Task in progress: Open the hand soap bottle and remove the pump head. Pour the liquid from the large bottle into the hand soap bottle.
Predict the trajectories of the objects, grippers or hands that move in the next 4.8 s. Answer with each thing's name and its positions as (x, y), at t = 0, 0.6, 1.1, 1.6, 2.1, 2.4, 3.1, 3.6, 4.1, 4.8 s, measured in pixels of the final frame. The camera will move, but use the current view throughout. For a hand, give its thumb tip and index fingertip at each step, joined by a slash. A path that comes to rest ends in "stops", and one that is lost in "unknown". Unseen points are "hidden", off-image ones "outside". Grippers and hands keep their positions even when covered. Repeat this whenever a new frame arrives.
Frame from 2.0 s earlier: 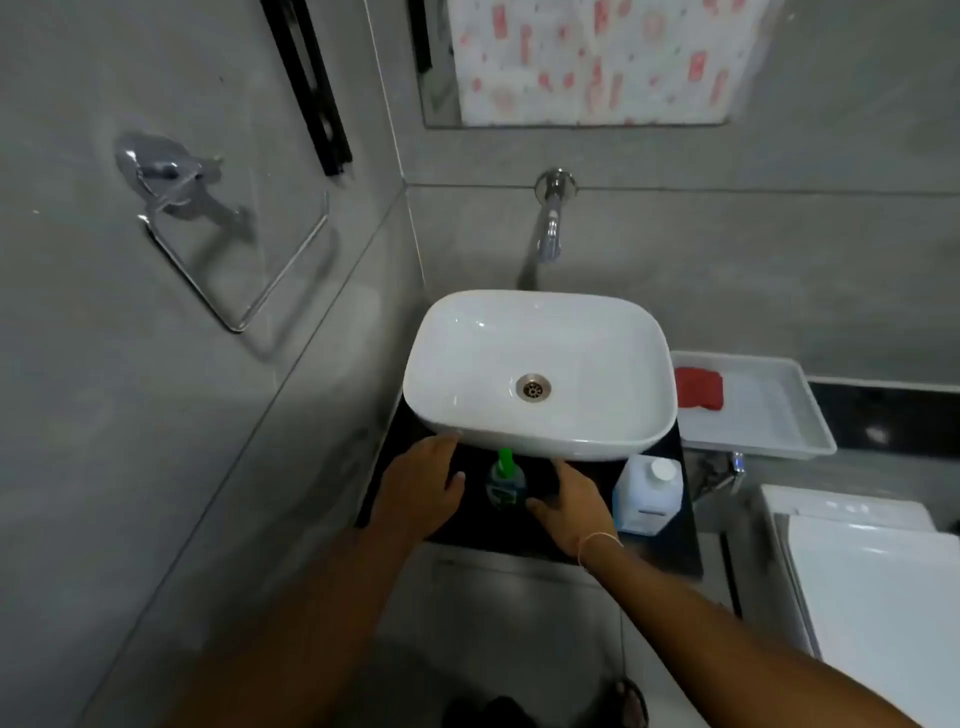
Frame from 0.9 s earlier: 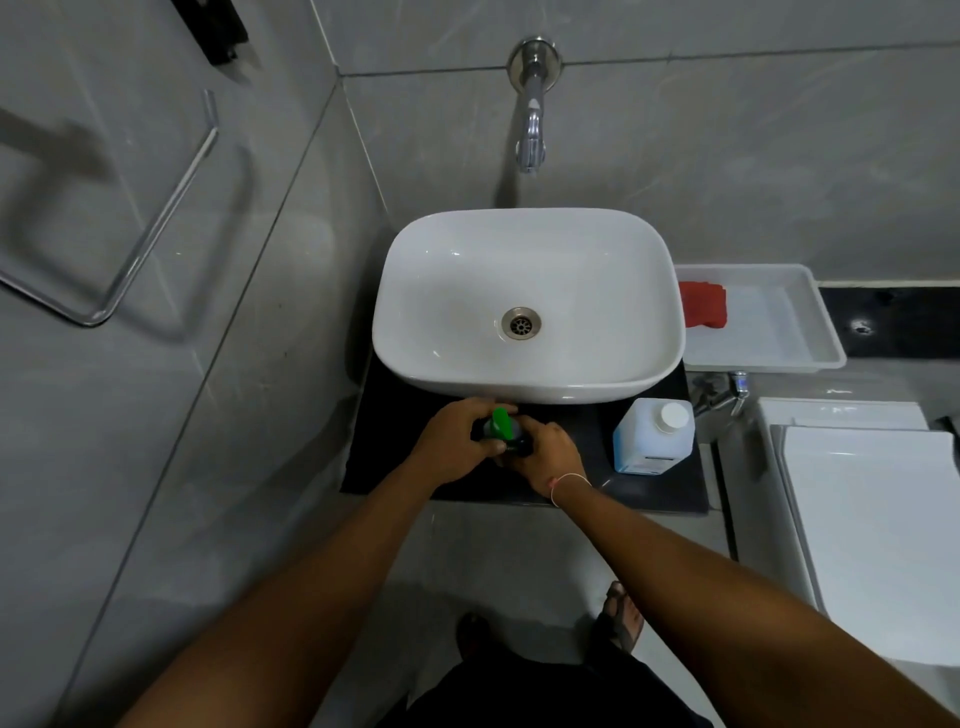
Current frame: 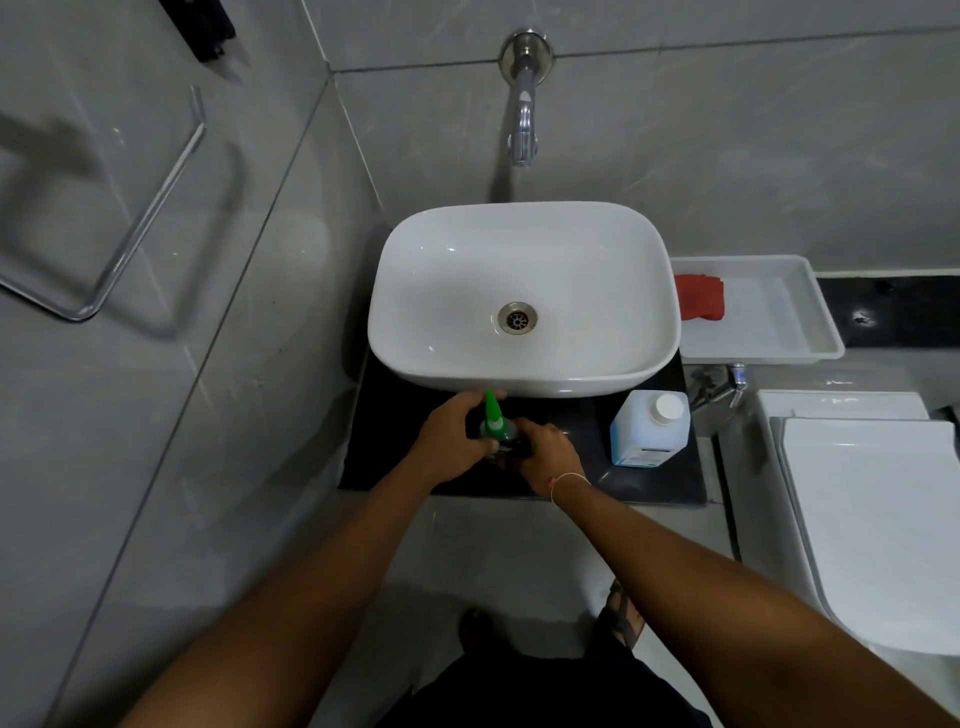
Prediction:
clear hand soap bottle: (506, 441) (507, 442) (504, 443) (501, 441) (501, 443) (499, 442) (451, 444) stops
green pump head with tube: (494, 416) (491, 426) (496, 405) (381, 339) (389, 415) (392, 407) (393, 418) stops
left hand: (496, 446)/(499, 400) (491, 451)/(499, 406) (507, 432)/(490, 405) (402, 352)/(393, 345) (406, 424)/(390, 432) (408, 415)/(388, 433) (389, 447)/(378, 439) (495, 395)/(489, 382) (655, 429)/(689, 401) (655, 425)/(687, 404)
right hand: (498, 461)/(506, 426) (497, 462)/(506, 427) (499, 461)/(506, 427) (499, 465)/(505, 428) (497, 469)/(501, 431) (496, 470)/(500, 430) (453, 469)/(456, 430) (557, 505)/(572, 478) (642, 459)/(669, 398) (633, 458)/(655, 405)

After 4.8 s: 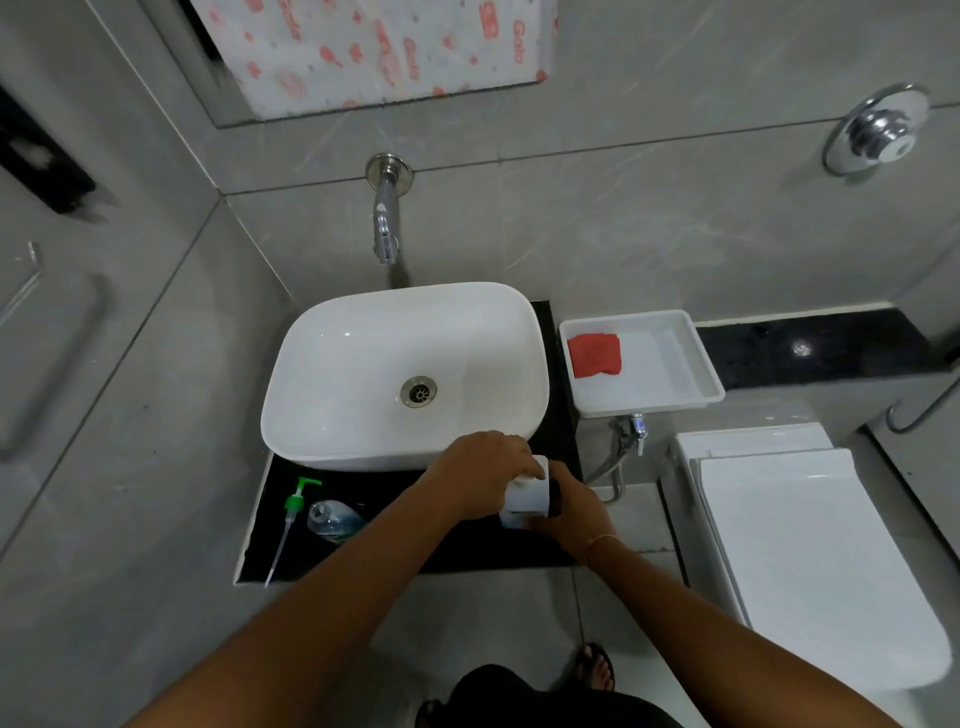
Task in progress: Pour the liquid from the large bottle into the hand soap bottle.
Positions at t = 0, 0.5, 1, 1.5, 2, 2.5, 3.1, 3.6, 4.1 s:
clear hand soap bottle: (336, 522) (336, 522) (336, 522) (336, 522) (336, 522) (341, 520) (381, 498) (372, 486) (368, 482)
large translucent refill bottle: (526, 494) (527, 494) (527, 494) (532, 497) (523, 504) (517, 507) (487, 399) (488, 352) (486, 335)
left hand: (512, 489)/(543, 466) (521, 483)/(542, 458) (465, 526)/(456, 506) (455, 545)/(436, 513) (348, 562)/(324, 498) (360, 544)/(347, 506) (404, 525)/(394, 465) (402, 517)/(385, 454) (398, 514)/(383, 447)
right hand: (512, 521)/(533, 466) (513, 523)/(533, 466) (516, 525)/(534, 470) (523, 533)/(532, 474) (510, 543)/(517, 488) (492, 549)/(521, 496) (471, 439)/(466, 351) (489, 386)/(468, 305) (486, 368)/(465, 289)

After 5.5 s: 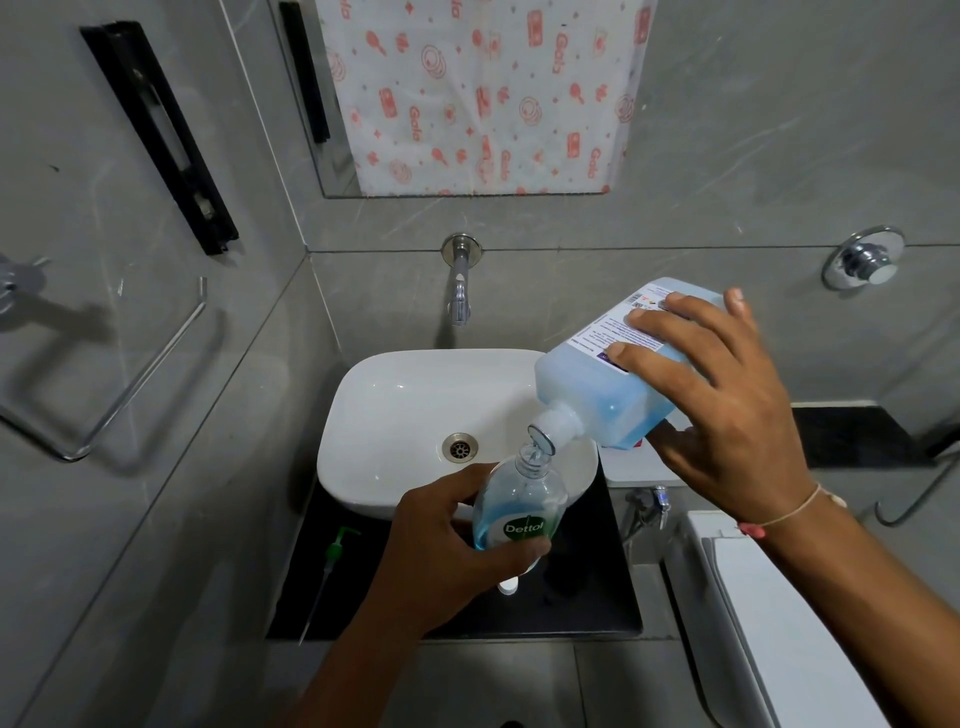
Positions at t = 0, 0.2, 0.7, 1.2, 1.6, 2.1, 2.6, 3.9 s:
large translucent refill bottle: (622, 368) (621, 365) (618, 362) (615, 359) (615, 358) (613, 355) (611, 353) (609, 344)
right hand: (623, 398)/(622, 335) (621, 396)/(619, 334) (617, 392)/(617, 330) (613, 388)/(611, 328) (611, 386)/(612, 327) (610, 382)/(609, 325) (609, 378)/(608, 325) (601, 370)/(600, 318)

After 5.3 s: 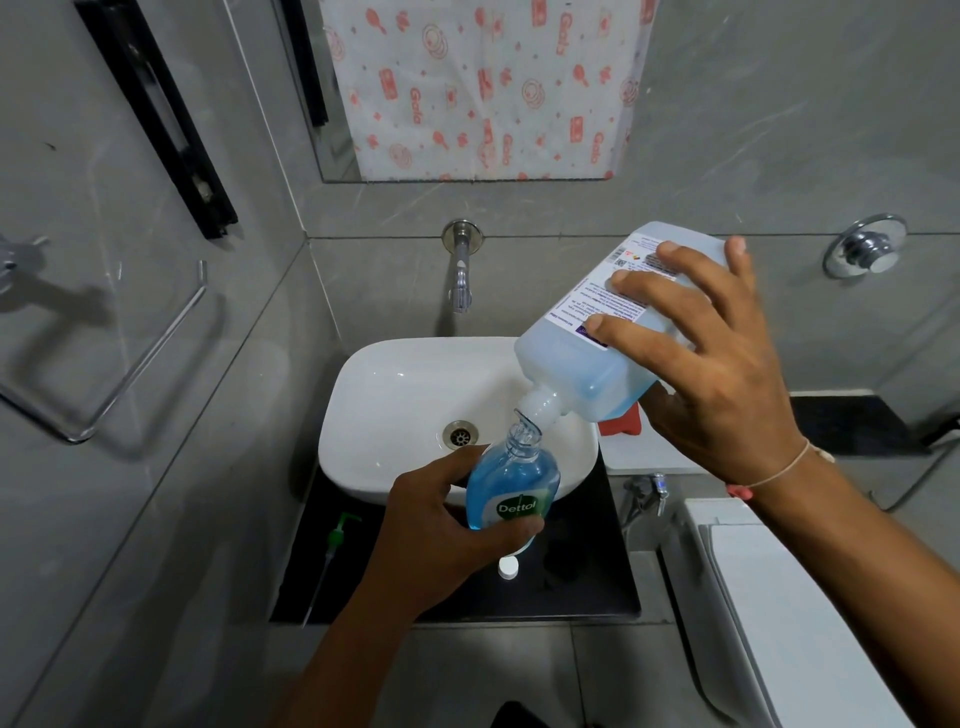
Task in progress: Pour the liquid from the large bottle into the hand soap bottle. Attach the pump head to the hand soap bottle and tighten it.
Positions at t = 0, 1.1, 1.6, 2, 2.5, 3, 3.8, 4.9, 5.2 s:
clear hand soap bottle: (511, 486) (512, 490) (512, 491) (512, 486) (511, 483) (504, 494) (454, 540) (427, 552) (430, 550)
large translucent refill bottle: (615, 324) (615, 320) (614, 318) (614, 309) (610, 305) (588, 423) (585, 531) (578, 530) (578, 530)
left hand: (542, 518)/(522, 461) (539, 522)/(521, 461) (538, 525)/(516, 463) (536, 516)/(514, 452) (535, 515)/(517, 452) (526, 525)/(508, 469) (479, 563)/(459, 519) (428, 578)/(428, 536) (362, 563)/(375, 527)
right hand: (604, 350)/(602, 303) (616, 334)/(600, 301) (614, 331)/(597, 299) (607, 329)/(595, 294) (600, 326)/(589, 295) (579, 475)/(594, 391) (589, 572)/(587, 510) (455, 583)/(451, 536) (434, 581)/(442, 533)

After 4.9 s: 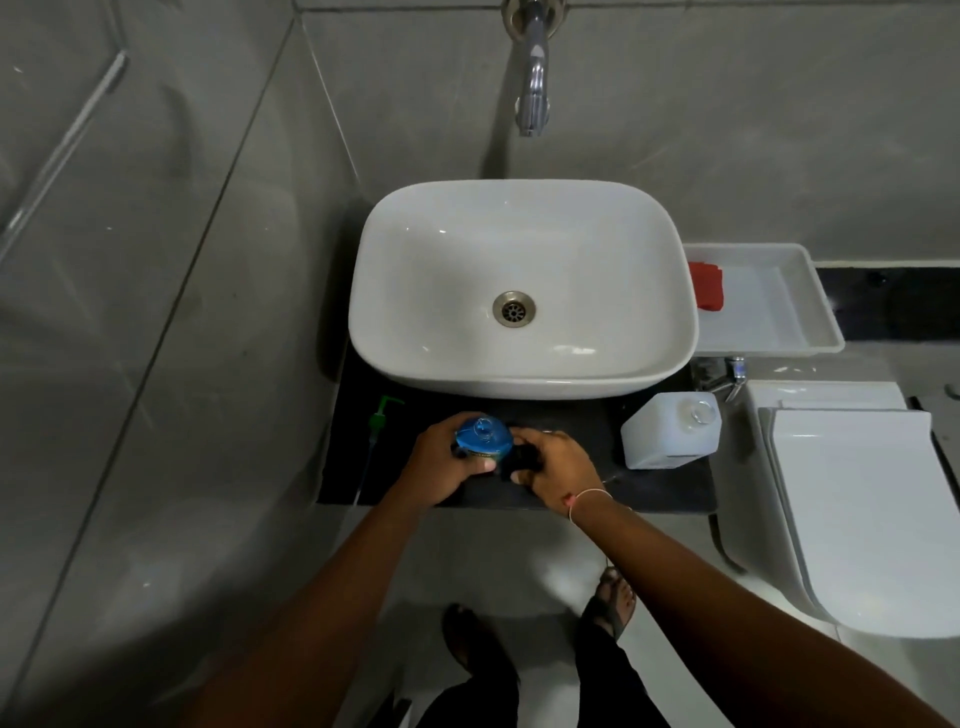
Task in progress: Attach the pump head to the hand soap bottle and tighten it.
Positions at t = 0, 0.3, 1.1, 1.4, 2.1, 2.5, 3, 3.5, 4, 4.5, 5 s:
green pump head with tube: (377, 423) (377, 423) (374, 395) (430, 342) (481, 399) (480, 428) (481, 429) (483, 427) (483, 430) (492, 428) (480, 434)
left hand: (486, 470)/(484, 426) (411, 453)/(423, 414) (383, 402)/(370, 391) (432, 357)/(419, 334) (479, 415)/(467, 387) (457, 446)/(461, 405) (460, 443)/(458, 399) (499, 457)/(476, 420) (503, 450)/(485, 412) (466, 446)/(459, 398) (500, 457)/(477, 419)
right hand: (515, 475)/(509, 426) (492, 473)/(498, 422) (481, 470)/(486, 427) stops

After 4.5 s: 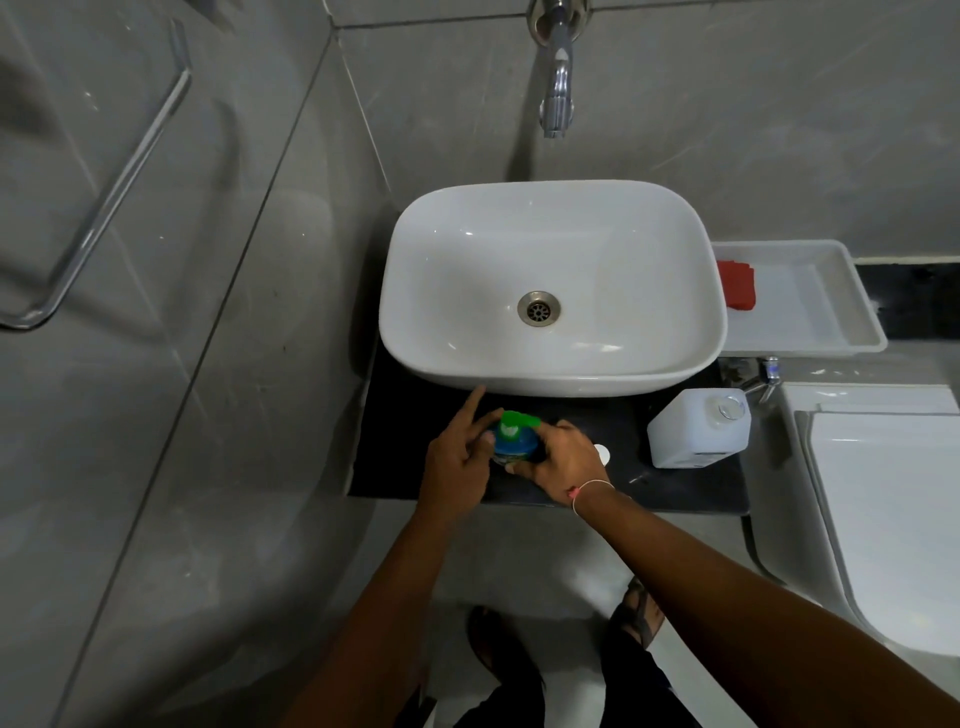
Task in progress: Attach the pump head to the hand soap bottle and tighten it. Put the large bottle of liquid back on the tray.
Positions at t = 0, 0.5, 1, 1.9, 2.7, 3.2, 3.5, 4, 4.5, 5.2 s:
clear hand soap bottle: (516, 443) (511, 443) (512, 444) (511, 441) (514, 448) (509, 444) (483, 449) (413, 442) (411, 442) (374, 440)
green pump head with tube: (516, 423) (504, 428) (503, 426) (501, 413) (517, 434) (507, 426) (476, 434) (398, 429) (395, 425) (355, 421)
left hand: (491, 441)/(483, 394) (524, 451)/(501, 414) (523, 442)/(505, 419) (526, 413)/(485, 397) (490, 436)/(527, 427) (481, 469)/(493, 410) (483, 469)/(483, 421) (404, 469)/(419, 420) (452, 437)/(382, 433) (414, 433)/(351, 429)
right hand: (506, 466)/(516, 428) (508, 464)/(514, 428) (507, 465)/(515, 428) (506, 466)/(517, 425) (506, 466)/(514, 427) (506, 466)/(516, 426) (496, 471)/(492, 429) (525, 475)/(505, 435) (528, 483)/(522, 457) (522, 477)/(519, 441)

